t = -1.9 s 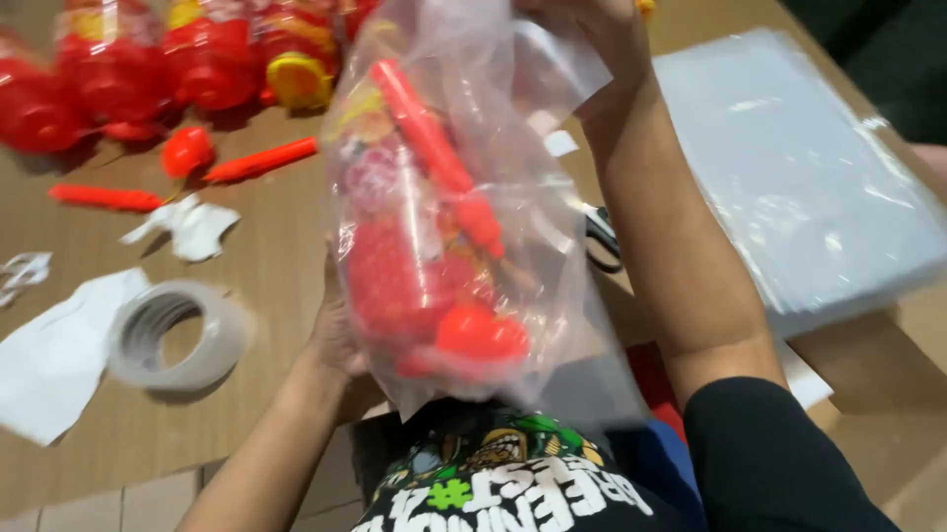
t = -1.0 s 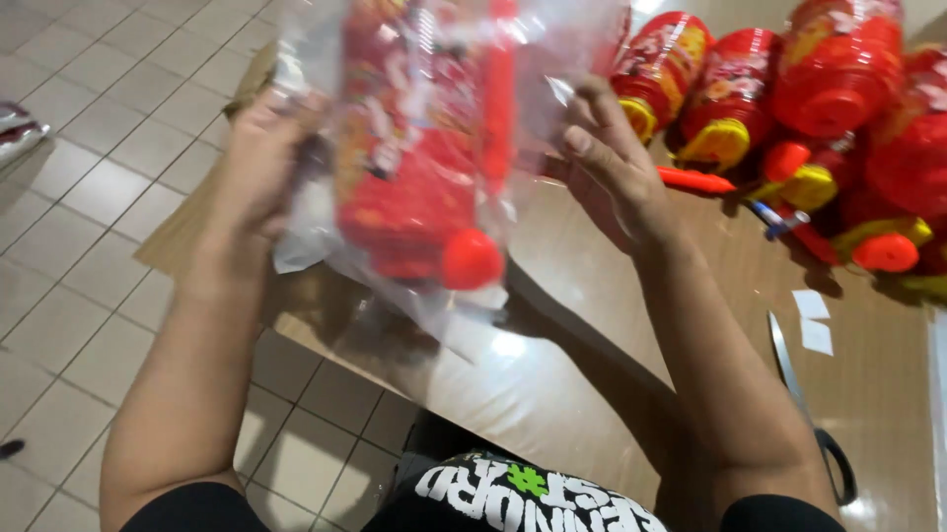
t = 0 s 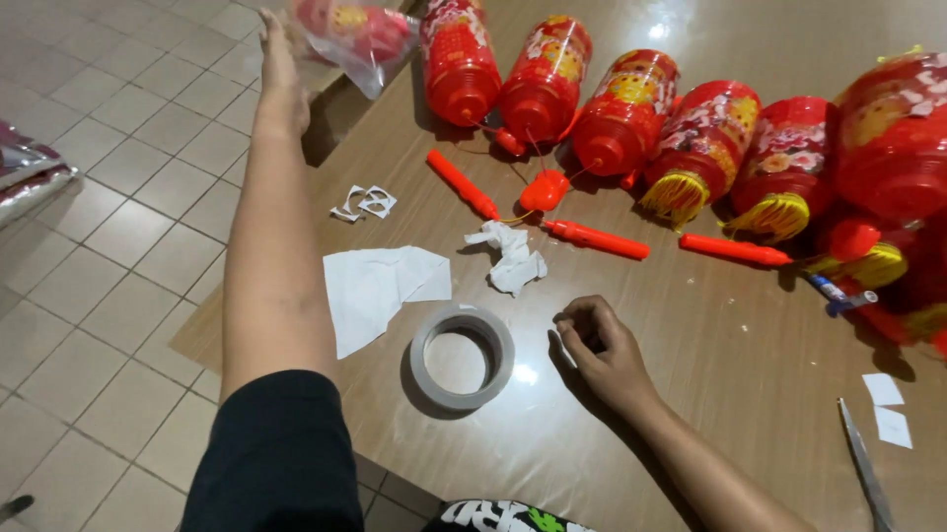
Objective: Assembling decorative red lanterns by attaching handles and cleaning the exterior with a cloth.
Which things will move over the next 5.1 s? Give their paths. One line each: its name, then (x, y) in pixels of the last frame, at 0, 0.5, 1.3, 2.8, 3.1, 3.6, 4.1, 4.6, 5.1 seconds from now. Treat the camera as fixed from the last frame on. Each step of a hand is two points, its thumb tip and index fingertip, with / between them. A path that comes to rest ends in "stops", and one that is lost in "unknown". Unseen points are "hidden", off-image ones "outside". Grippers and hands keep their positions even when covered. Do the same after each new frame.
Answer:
pink lantern in clear plastic bag: hidden hidden hidden outside outside outside (617, 346) (135, 167) hidden
left hand: (257, 2)/(262, 16) (493, 134)/(496, 133) outside outside outside outside (517, 276)/(525, 278) (71, 184)/(85, 170) (216, 12)/(255, 7)
right hand: (562, 322)/(567, 317) (569, 322)/(575, 321) outside outside outside outside (873, 345)/(895, 334) (601, 320)/(608, 306) (608, 314)/(613, 303)

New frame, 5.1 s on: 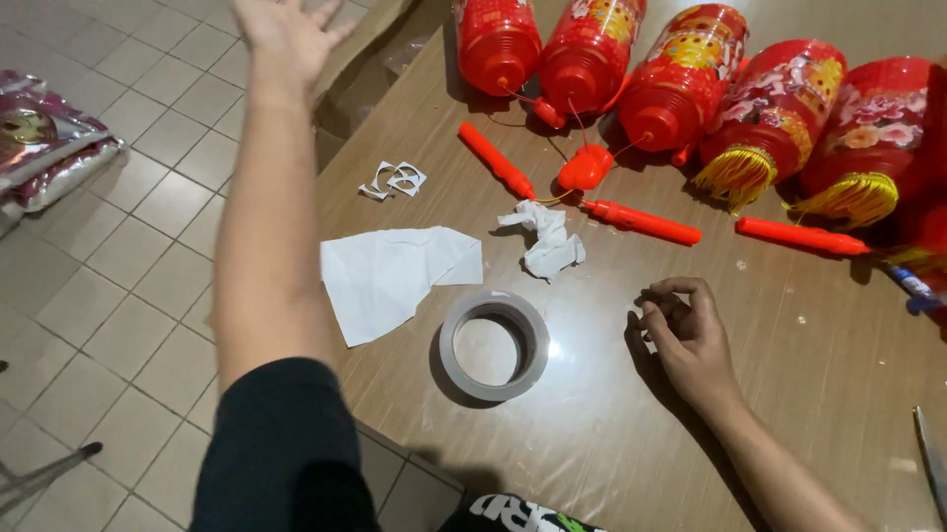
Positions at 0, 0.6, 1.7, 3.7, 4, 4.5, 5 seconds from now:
red floral lantern with gold tassel: hidden hidden outside hidden outside (906, 441) outside
orange-red lantern handle tube: hidden hidden hidden (880, 361) (656, 391) (681, 404) (720, 422)
orange-red handle cap with wired bulb: hidden hidden hidden hidden (743, 291) (716, 306) (721, 325)
left hand: outside (458, 20)/(490, 21) outside/(927, 447) outside/(889, 306) (724, 344)/(710, 338) (719, 378)/(713, 335) (744, 391)/(732, 356)
right hand: (649, 306)/(656, 294) (642, 307)/(652, 300) outside unknown

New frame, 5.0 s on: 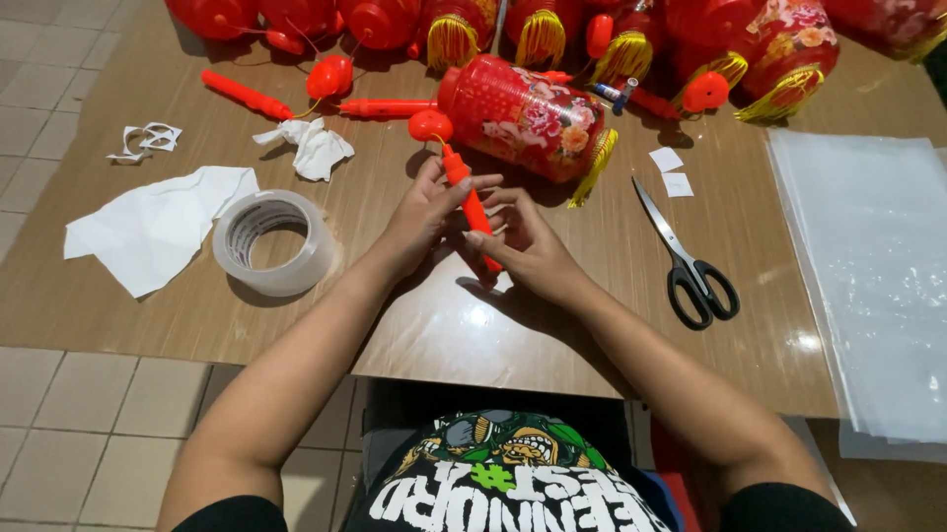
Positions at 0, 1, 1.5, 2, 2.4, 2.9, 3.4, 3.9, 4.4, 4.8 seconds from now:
orange-red lantern handle tube: (476, 219) (519, 202) (516, 201) (521, 211) (520, 201) (512, 198) (520, 202) (510, 190) (524, 195) (559, 174)
orange-red handle cap with wired bulb: (440, 139) (455, 145) (452, 151) (449, 151) (443, 153) (444, 150) (453, 155) (444, 147) (440, 150) (451, 157)
left hand: (473, 181)/(469, 166) (496, 151)/(498, 156) (498, 151)/(496, 158) (494, 145)/(510, 145) (502, 156)/(507, 158) (496, 153)/(496, 151) (507, 162)/(513, 153) (501, 156)/(501, 150) (494, 150)/(487, 154) (478, 167)/(479, 170)
right hand: (482, 232)/(494, 196) (505, 219)/(513, 201) (504, 212)/(510, 206) (522, 184)/(504, 214) (497, 214)/(508, 204) (507, 210)/(500, 193) (506, 215)/(502, 206) (520, 194)/(499, 193) (515, 203)/(530, 192) (540, 179)/(557, 169)

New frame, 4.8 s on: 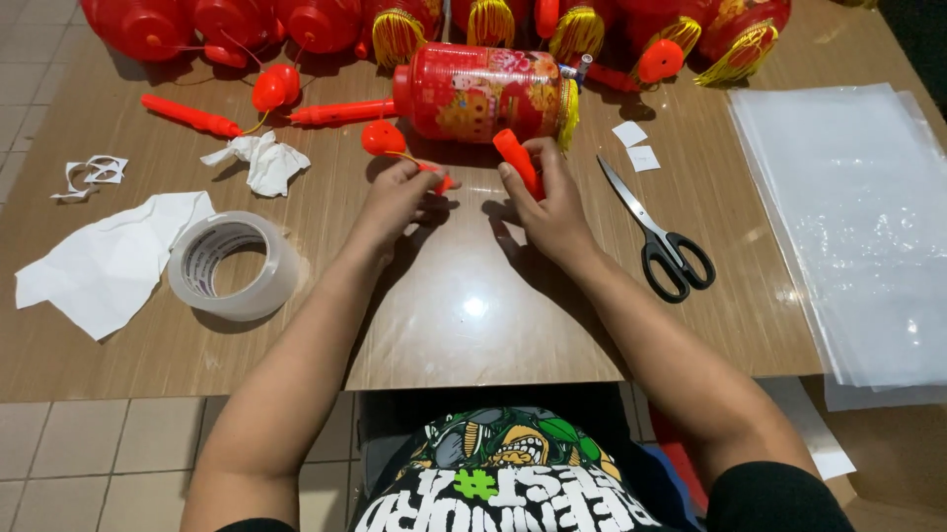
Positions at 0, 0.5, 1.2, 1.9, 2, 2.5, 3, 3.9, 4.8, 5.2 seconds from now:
orange-red lantern handle tube: (518, 163) (498, 180) (484, 199) (488, 205) (486, 202) (485, 201) (488, 200) (494, 208) (485, 200) (503, 171)
orange-red handle cap with wired bulb: (408, 157) (424, 181) (404, 176) stops
blue and white battery: (567, 71) (567, 71) (567, 71) (567, 71) (558, 64) (586, 49) (536, 162) hidden hidden hidden
blue and white battery: (582, 69) (582, 69) (579, 62) (574, 57) (574, 62) (611, 55) (575, 143) (554, 150) (497, 167) (525, 137)
left hand: (435, 164)/(438, 166) (457, 196)/(431, 204) (496, 215)/(480, 202) (500, 221)/(481, 210) (499, 220)/(481, 207) (499, 219)/(481, 204) (495, 221)/(486, 195) (497, 233)/(494, 203) (496, 222)/(487, 194) (485, 204)/(479, 175)
right hand: (498, 170)/(516, 157) (484, 182)/(495, 170) (589, 47)/(605, 39) (566, 66)/(576, 56) (562, 73)/(575, 62) (585, 66)/(598, 66) (542, 159)/(543, 140) (549, 149)/(531, 132) (508, 174)/(501, 140) (503, 175)/(502, 146)

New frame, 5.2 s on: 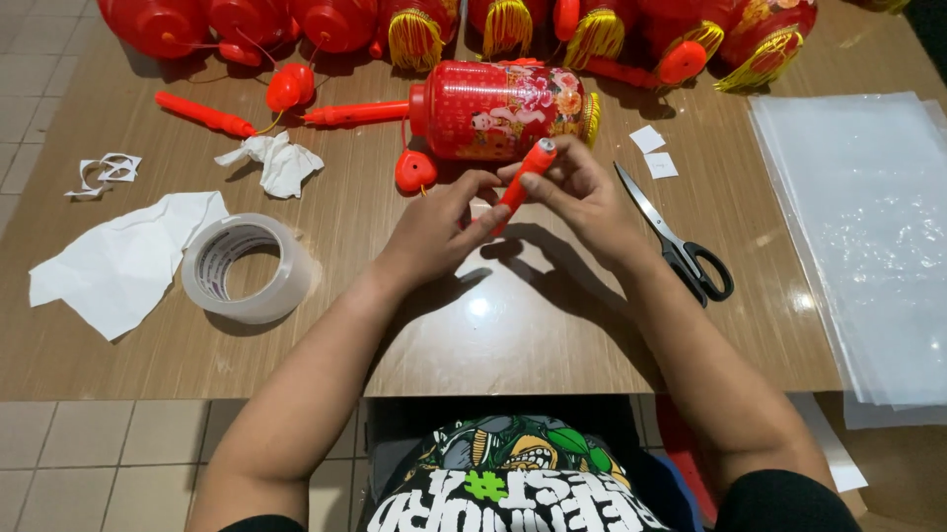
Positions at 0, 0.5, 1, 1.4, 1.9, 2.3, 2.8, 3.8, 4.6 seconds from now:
orange-red lantern handle tube: (522, 180) (523, 183) (515, 216) (510, 211) (514, 207) (512, 208) (512, 219) (520, 201) (510, 197)
blue and white battery: (546, 146) (503, 166) (482, 211) hidden hidden hidden hidden hidden hidden
left hand: (503, 214)/(497, 183) (472, 228)/(478, 208) (476, 201)/(478, 196) (485, 221)/(474, 208) (482, 221)/(480, 203) (481, 212)/(482, 201) (480, 221)/(482, 206) (477, 204)/(477, 192) (475, 200)/(473, 184)
right hand: (523, 185)/(522, 156) (511, 191)/(516, 167) (495, 228)/(492, 199) (497, 226)/(491, 199) (500, 219)/(496, 194) (501, 219)/(497, 193) (502, 232)/(502, 202) (519, 219)/(523, 191) (517, 205)/(511, 204)

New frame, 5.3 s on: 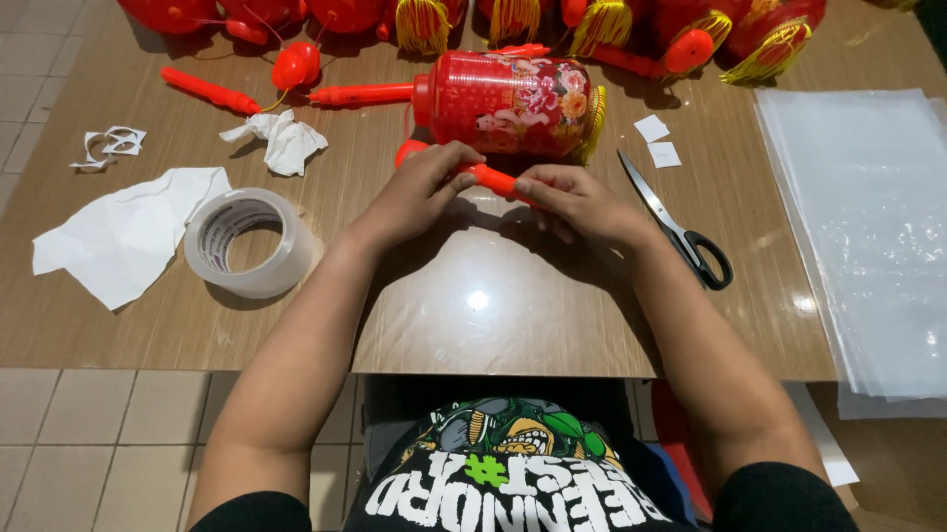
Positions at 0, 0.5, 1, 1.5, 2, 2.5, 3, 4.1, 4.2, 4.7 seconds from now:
orange-red lantern handle tube: (509, 186) (507, 186) (506, 189) (509, 192) (499, 186) (515, 187) (515, 184) (532, 160) (514, 161) (502, 184)
orange-red handle cap with wired bulb: (417, 155) (421, 149) (421, 145) (417, 155) (423, 136) (419, 142) (422, 139) (450, 134) (446, 137) (448, 149)
left hand: (479, 176)/(481, 165) (483, 171)/(480, 171) (491, 191)/(494, 170) (491, 202)/(487, 181) (480, 195)/(477, 177) (478, 196)/(477, 180) (481, 195)/(484, 169) (403, 121)/(419, 97) (431, 132)/(430, 97) (476, 168)/(473, 164)
right hand: (518, 182)/(510, 195) (516, 169)/(512, 184) (514, 165)/(518, 191) (517, 163)/(522, 184) (505, 189)/(484, 180) (499, 192)/(486, 176) (501, 191)/(488, 175) (530, 164)/(522, 172) (520, 171)/(512, 179) (505, 189)/(493, 192)

